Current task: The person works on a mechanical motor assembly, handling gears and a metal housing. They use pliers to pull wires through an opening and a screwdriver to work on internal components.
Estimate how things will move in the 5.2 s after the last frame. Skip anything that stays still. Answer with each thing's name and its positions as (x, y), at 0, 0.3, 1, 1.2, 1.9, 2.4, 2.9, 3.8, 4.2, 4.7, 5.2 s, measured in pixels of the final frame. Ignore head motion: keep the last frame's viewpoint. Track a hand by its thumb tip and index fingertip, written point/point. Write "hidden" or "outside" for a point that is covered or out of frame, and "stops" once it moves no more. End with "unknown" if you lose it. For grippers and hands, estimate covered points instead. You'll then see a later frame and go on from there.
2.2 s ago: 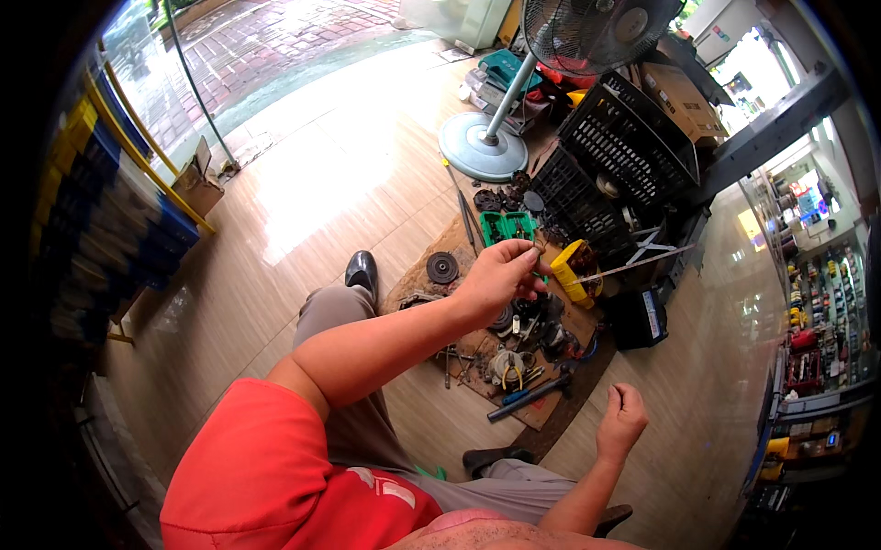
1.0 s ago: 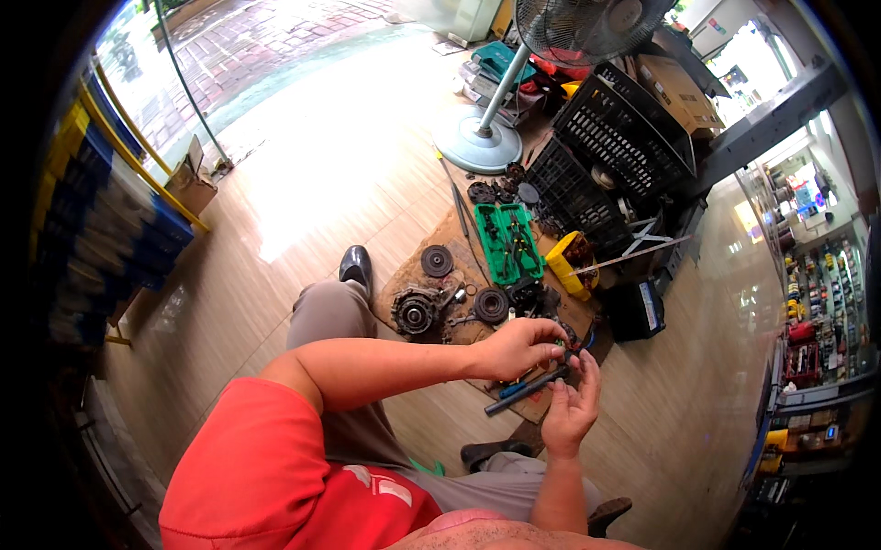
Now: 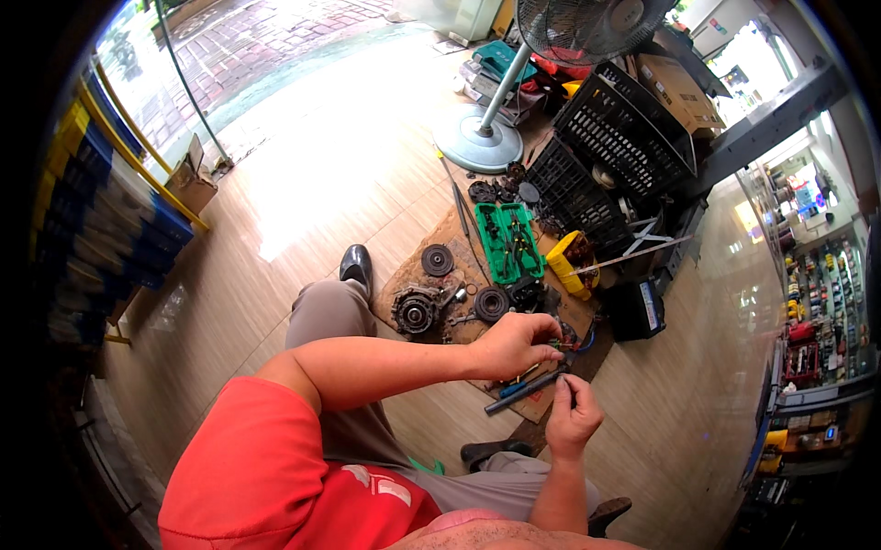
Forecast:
small dark brush holder: (560, 344) (561, 364) (567, 313) (563, 295) (566, 361) (566, 356) (566, 352) (543, 259) (533, 247) (529, 241) (518, 224)
thin metal wire: (563, 373) (580, 377) (573, 371) (571, 371) (564, 373) (556, 375) (551, 381) hidden hidden hidden hidden
left hand: (557, 357)/(557, 339) (545, 381)/(554, 367) (560, 314)/(569, 323) (556, 297)/(564, 305) (561, 362)/(562, 364) (562, 358)/(563, 362) (562, 348)/(566, 360) (535, 256)/(547, 265) (525, 243)/(537, 253) (521, 237)/(531, 246) (510, 219)/(521, 227)
right hand: (563, 381)/(565, 379) (590, 382)/(590, 380) (578, 379)/(579, 378) (579, 384)/(583, 381) (548, 383)/(561, 360) (547, 382)/(549, 375) (550, 386)/(551, 387) (594, 383)/(594, 385) (596, 386)/(599, 386) (592, 390)/(596, 389) (592, 395)/(596, 393)

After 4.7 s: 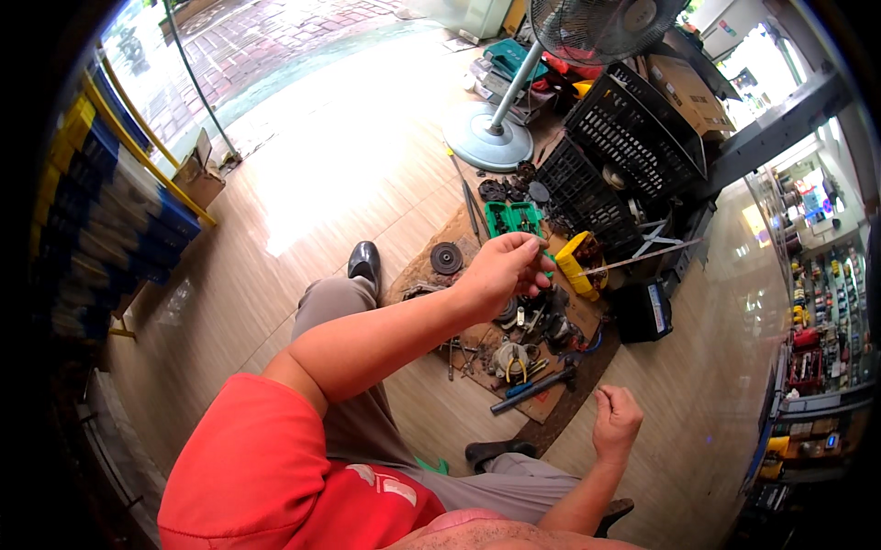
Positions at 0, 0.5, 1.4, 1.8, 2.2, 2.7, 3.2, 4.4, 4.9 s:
small dark brush holder: (542, 242) (532, 224) (527, 216) (528, 217) (530, 217) (532, 217) (528, 218) (549, 273) (571, 313)
left hand: (534, 237)/(544, 247) (524, 220)/(534, 228) (519, 212)/(529, 220) (520, 212)/(529, 221) unknown
right hand: (600, 393)/(604, 392) (600, 398)/(604, 396) (613, 396)/(617, 396) (609, 395)/(613, 395) (604, 397)/(608, 397) (576, 407)/(581, 406) (592, 399)/(595, 398) (597, 376)/(615, 363) (559, 349)/(589, 320)

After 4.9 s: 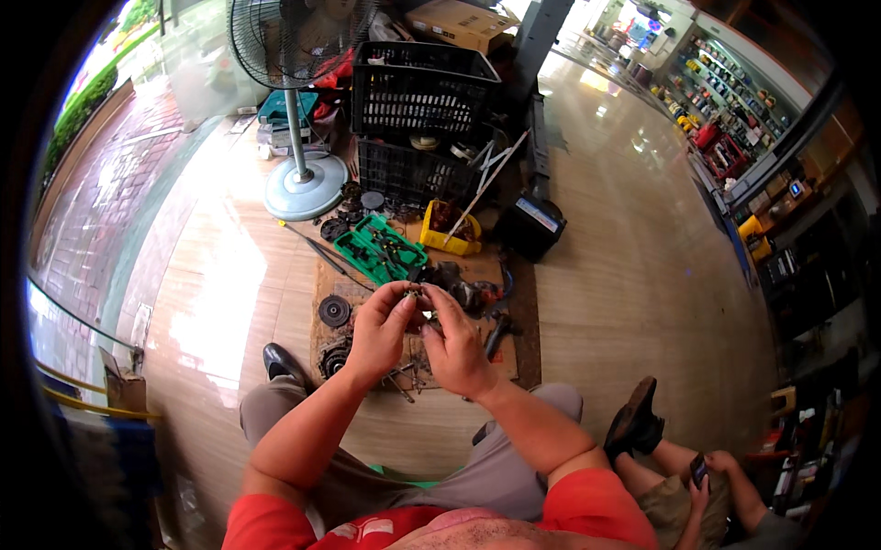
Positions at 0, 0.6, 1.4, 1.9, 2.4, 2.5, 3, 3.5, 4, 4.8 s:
small dark brush holder: (414, 291) (419, 300) (422, 303) (435, 329) (411, 303) (410, 301) (431, 328) (443, 337) (441, 341) (442, 332)
thin metal wire: (425, 311) (428, 317) (440, 314) (472, 310) (527, 297) (521, 301) (487, 320) (450, 340) (447, 342) (453, 335)
left hand: (410, 299)/(419, 289) (418, 305)/(420, 293) (426, 313)/(420, 301) (434, 340)/(433, 327) (409, 313)/(413, 304) (408, 307)/(414, 304) (432, 332)/(430, 325) (441, 349)/(440, 338) (436, 347)/(438, 339) (436, 339)/(439, 335)
right hand: (428, 327)/(431, 286) (431, 329)/(435, 299) (449, 320)/(454, 315) (484, 308)/(487, 303) (533, 303)/(537, 293) (533, 310)/(538, 293) (470, 351)/(472, 308) (452, 347)/(448, 329) (453, 346)/(452, 337) (459, 339)/(461, 333)

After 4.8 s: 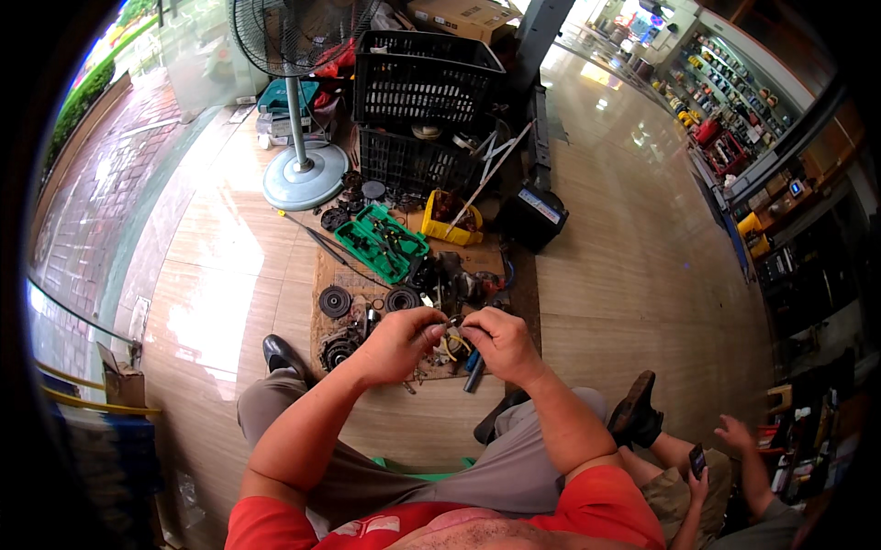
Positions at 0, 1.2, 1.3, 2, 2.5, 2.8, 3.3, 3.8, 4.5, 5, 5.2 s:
small dark brush holder: (449, 323) (395, 276) (385, 270) (332, 247) (310, 243) (308, 240) (307, 240) (307, 241) (392, 261) (413, 269) (412, 268)
thin metal wire: (460, 326) (465, 321) (473, 319) (534, 292) (528, 308) (543, 307) (554, 307) (545, 304) (485, 302) (436, 300) (434, 303)
left hand: (442, 331)/(445, 326) (381, 270)/(402, 271) (370, 264)/(391, 264) (318, 243)/(339, 237) (296, 239)/(316, 233) (293, 240)/(313, 232) unknown
right hand: (466, 331)/(467, 324) (474, 326)/(476, 321) (480, 323)/(482, 318) (538, 295)/(540, 293) (534, 311)/(536, 307) (545, 310)/(546, 308) (552, 300)/(553, 299) (551, 305)/(552, 302) (456, 317)/(457, 283) (444, 315)/(444, 291) (443, 316)/(444, 291)

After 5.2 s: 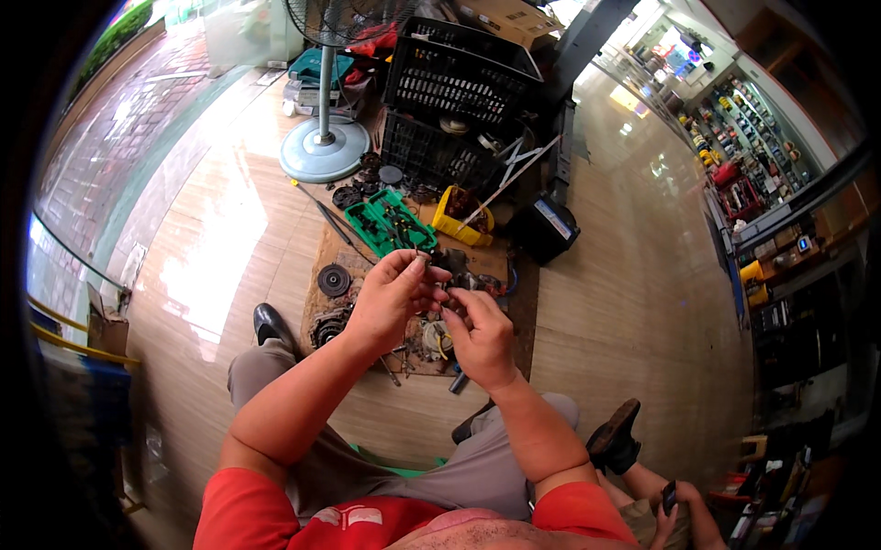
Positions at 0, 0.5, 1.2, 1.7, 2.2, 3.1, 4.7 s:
small dark brush holder: (425, 260) (442, 277) (441, 282) (437, 280) (425, 271) (443, 301) (411, 263)
left hand: (417, 258)/(427, 260) (433, 276)/(444, 275) (435, 281)/(443, 275) (436, 287)/(434, 274) (428, 282)/(420, 267) (449, 314)/(443, 292) (414, 273)/(407, 254)
right hand: (449, 314)/(454, 288) (458, 309)/(461, 278) (453, 307)/(455, 286) (459, 309)/(463, 301) (463, 308)/(467, 296) (456, 315)/(457, 304) (450, 316)/(453, 314)

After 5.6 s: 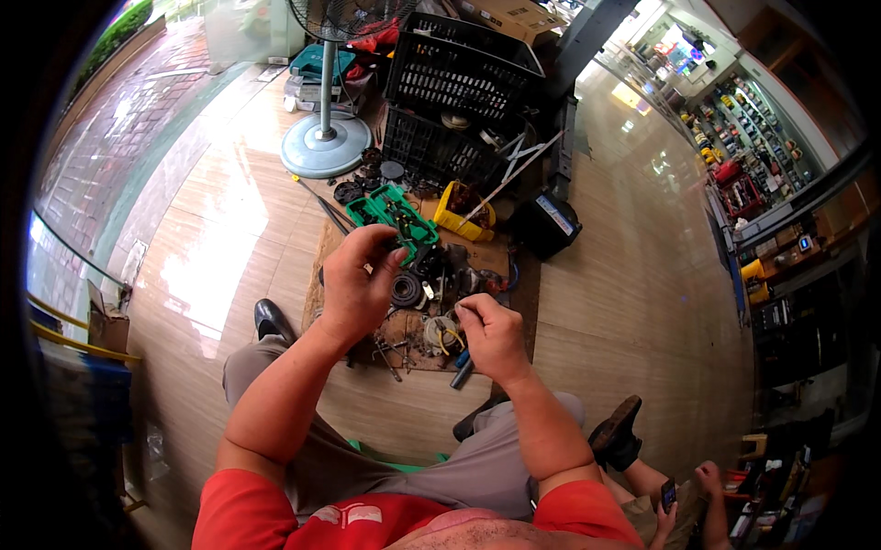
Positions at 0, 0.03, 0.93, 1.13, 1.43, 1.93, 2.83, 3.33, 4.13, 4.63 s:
small dark brush holder: (395, 243) (393, 243) (367, 228) (363, 227) (356, 222) (341, 214) (318, 202) (314, 200) (358, 219) (451, 294)
thin metal wire: (454, 305) (454, 305) (503, 308) (511, 309) (522, 307) (536, 302) (548, 305) (554, 303) (502, 300) (461, 297)
left hand: (399, 253)/(390, 233) (398, 252)/(389, 232) (374, 236)/(363, 219) (370, 235)/(360, 217) (360, 232)/(354, 215) (348, 220)/(343, 206) (325, 204)/(324, 197) (320, 203)/(320, 194) (362, 228)/(358, 216) (453, 307)/(454, 287)
right hand: (461, 310)/(463, 308) (462, 310)/(464, 307) (509, 312)/(512, 308) (517, 312)/(520, 310) (527, 310)/(530, 308) (541, 305)/(544, 305) (552, 309)/(555, 306) (559, 309)/(563, 303) (557, 297)/(560, 291) (455, 325)/(463, 278)

